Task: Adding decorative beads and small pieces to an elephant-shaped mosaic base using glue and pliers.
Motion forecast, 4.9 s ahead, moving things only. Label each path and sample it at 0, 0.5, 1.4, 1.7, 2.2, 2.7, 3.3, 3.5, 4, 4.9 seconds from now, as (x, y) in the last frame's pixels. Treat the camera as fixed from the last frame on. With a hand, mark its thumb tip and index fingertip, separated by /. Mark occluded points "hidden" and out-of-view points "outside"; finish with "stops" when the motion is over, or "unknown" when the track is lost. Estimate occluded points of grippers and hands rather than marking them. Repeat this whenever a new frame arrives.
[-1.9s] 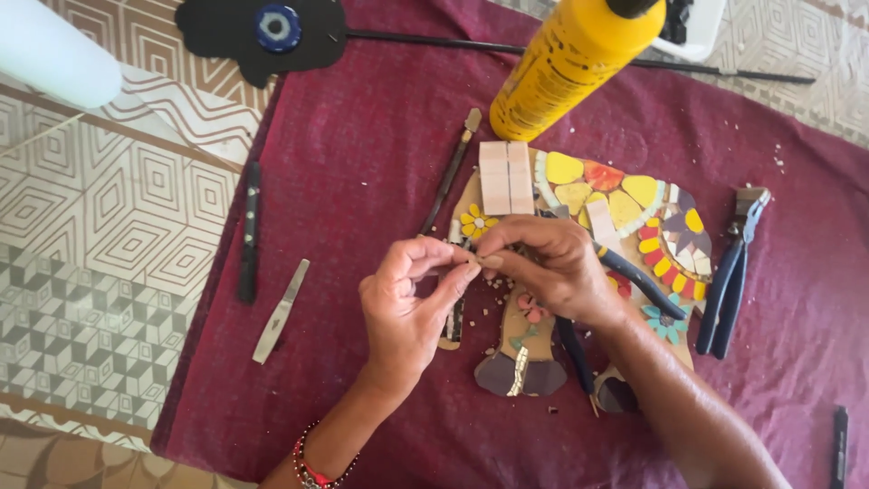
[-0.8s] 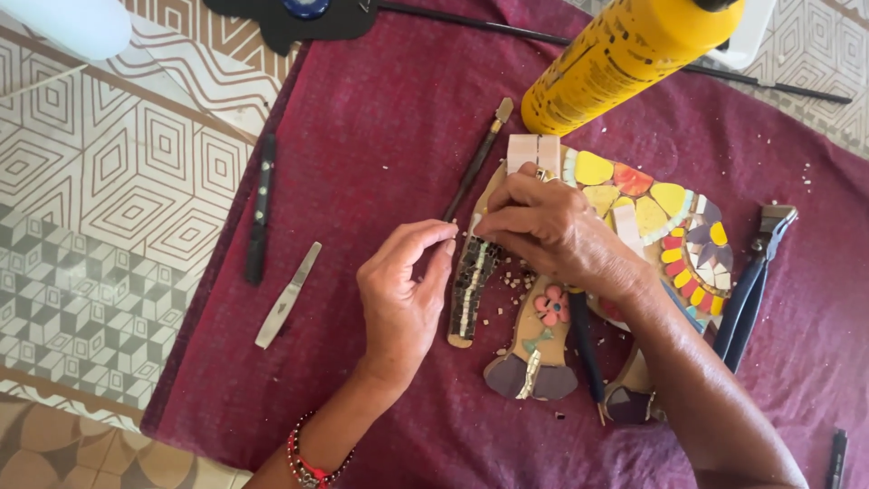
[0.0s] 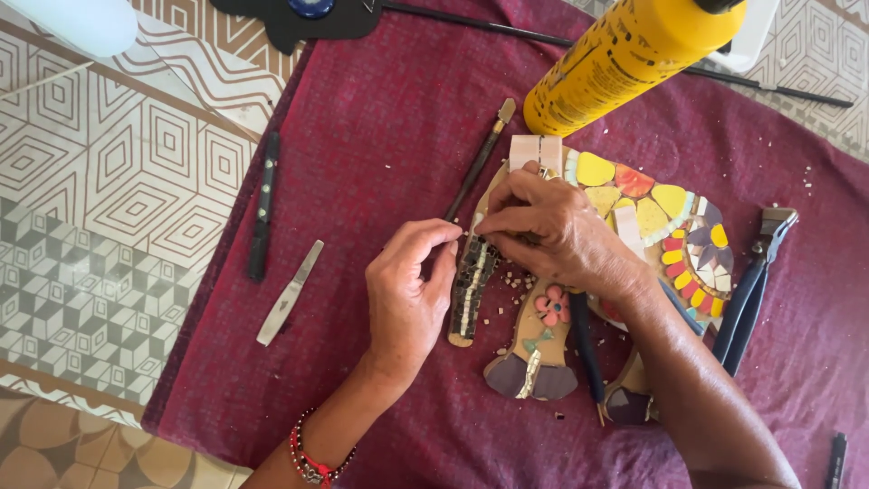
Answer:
tiny dark mosaic tile piece: (471, 234) (475, 239) (482, 248) (481, 248) (467, 231) (478, 236) (518, 251) (515, 244) hidden hidden
left hand: (452, 240)/(462, 233) (455, 240)/(462, 231) (474, 254)/(459, 247) (479, 250)/(448, 251) (463, 238)/(434, 243) (471, 241)/(444, 248) (506, 259)/(492, 258) (505, 257)/(511, 238) (497, 257)/(517, 248) (489, 260)/(505, 244)
right hand: (488, 232)/(474, 232) (507, 228)/(481, 231) (494, 247)/(484, 247) (493, 249)/(479, 252) (479, 236)/(472, 242) (486, 235)/(480, 240) (531, 245)/(522, 248) (544, 263)/(549, 270) (534, 255)/(533, 272) (526, 273)/(529, 278)

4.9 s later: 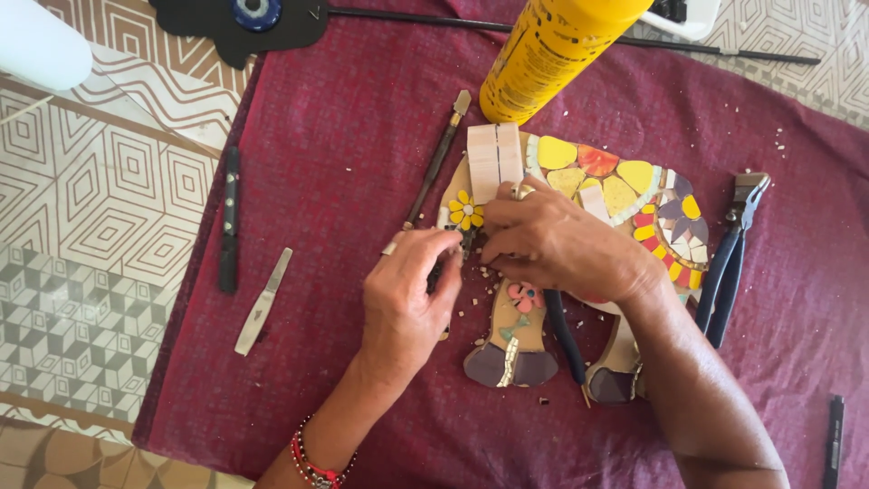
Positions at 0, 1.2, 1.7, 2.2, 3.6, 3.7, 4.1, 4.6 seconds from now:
tiny dark mosaic tile piece: hidden (467, 251) (454, 235) (450, 211) (441, 226) (436, 227) (438, 226) (443, 229)
left hand: (453, 253)/(464, 236) (456, 253)/(429, 228) (447, 240)/(423, 235) (430, 216)/(424, 217) (414, 222)/(425, 211) (408, 222)/(424, 213) (403, 230)/(423, 221) (399, 230)/(429, 223)
right hand: (493, 262)/(494, 267) (477, 255)/(468, 253) (463, 233)/(462, 238) (471, 211)/(460, 217) (480, 215)/(446, 228) (480, 214)/(444, 229) (489, 205)/(436, 225) (490, 207)/(454, 232)

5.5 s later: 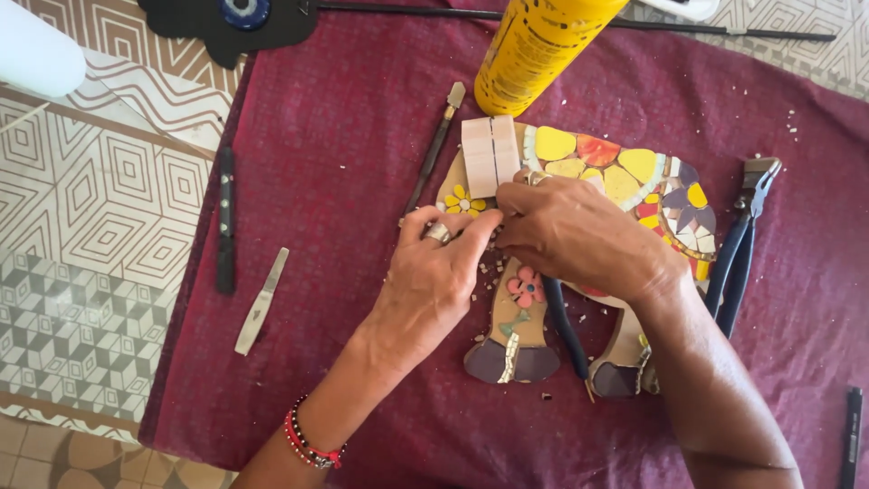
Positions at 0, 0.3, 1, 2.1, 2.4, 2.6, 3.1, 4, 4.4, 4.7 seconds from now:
tiny dark mosaic tile piece: hidden hidden hidden hidden (476, 217) (473, 209) (459, 215) (448, 216) (443, 212) (436, 215)
left hand: (459, 247)/(496, 222) (477, 243)/(511, 219) (449, 227)/(429, 192) (427, 212)/(417, 192) (431, 213)/(418, 182) (432, 212)/(420, 184) (452, 222)/(441, 199) (445, 224)/(422, 190) (412, 210)/(393, 179) (414, 212)/(408, 176)
right hand: (512, 243)/(517, 253) (520, 239)/(512, 240) (509, 267)/(524, 277) (492, 242)/(501, 258) (488, 225)/(471, 212) (480, 216)/(468, 204) (461, 217)/(458, 200) (460, 218)/(453, 224) (450, 206)/(447, 212) (444, 211)/(443, 219)

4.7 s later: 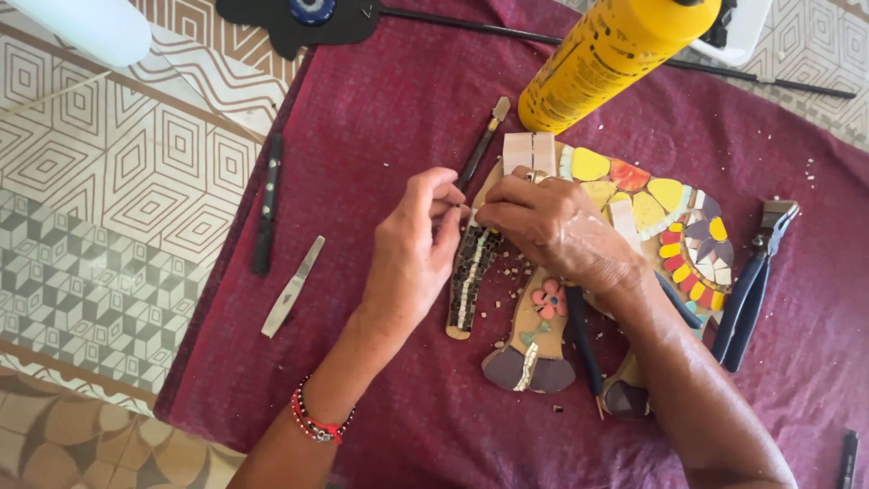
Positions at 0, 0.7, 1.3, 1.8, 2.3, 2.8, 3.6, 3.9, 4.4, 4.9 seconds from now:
left hand: (451, 212)/(452, 177) (459, 220)/(462, 171) (452, 211)/(445, 161) (444, 204)/(434, 157) (448, 210)/(445, 159) (454, 214)/(452, 163) (455, 213)/(455, 161) (457, 210)/(457, 160) (451, 209)/(451, 164) (455, 215)/(449, 164)
right hand: (483, 214)/(480, 222) (510, 208)/(485, 211) (525, 212)/(486, 207) (525, 219)/(475, 184) (524, 219)/(478, 173) (524, 220)/(485, 161) (520, 221)/(499, 156) (522, 221)/(503, 157) (519, 220)/(487, 162) (513, 220)/(492, 156)

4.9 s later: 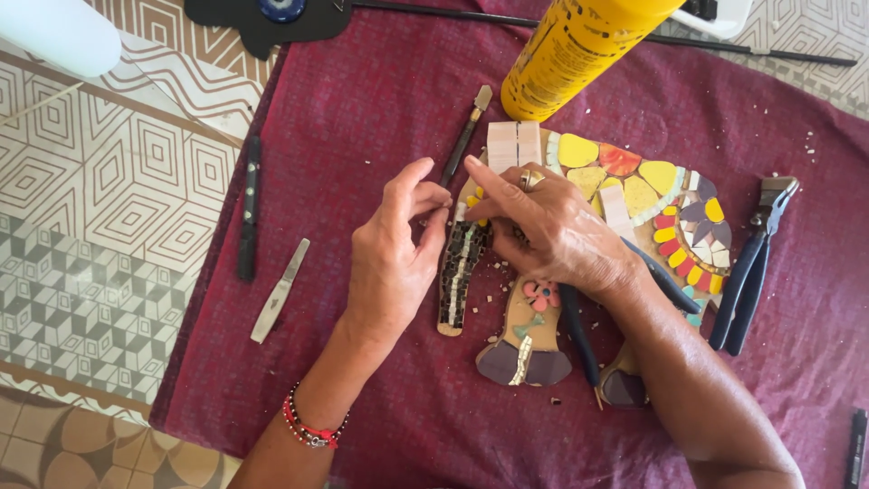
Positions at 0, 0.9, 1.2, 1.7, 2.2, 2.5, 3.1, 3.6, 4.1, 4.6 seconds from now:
left hand: (439, 211)/(428, 160) (449, 213)/(429, 157) (452, 215)/(437, 165) (452, 210)/(463, 177) (455, 216)/(409, 148) (457, 220)/(417, 156) (420, 216)/(413, 155) (429, 228)/(430, 157) stops
right hand: (498, 213)/(470, 150) (475, 204)/(466, 197) (470, 206)/(461, 198) (462, 222)/(463, 217) (474, 209)/(471, 207) (470, 214)/(464, 215) (468, 205)/(459, 211) (467, 210)/(461, 214) stops

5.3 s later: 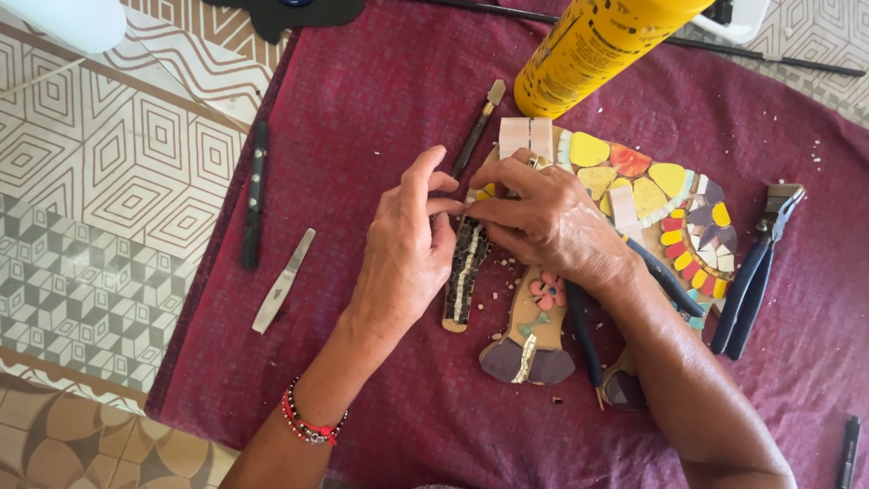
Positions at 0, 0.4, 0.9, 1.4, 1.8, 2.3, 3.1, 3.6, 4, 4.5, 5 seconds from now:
left hand: (438, 222)/(444, 151) (438, 221)/(441, 149) (437, 221)/(440, 148) (437, 222)/(441, 148) (438, 222)/(442, 148) (440, 223)/(446, 149) (441, 221)/(448, 149) (432, 213)/(435, 144) (434, 211)/(438, 143) (437, 215)/(445, 147) (447, 215)/(467, 151)
right hand: (480, 208)/(468, 211) (484, 210)/(469, 215) (484, 209)/(471, 215) (497, 212)/(468, 222) (498, 210)/(471, 225) (503, 208)/(471, 221) (508, 205)/(476, 222) (510, 204)/(473, 220) stops

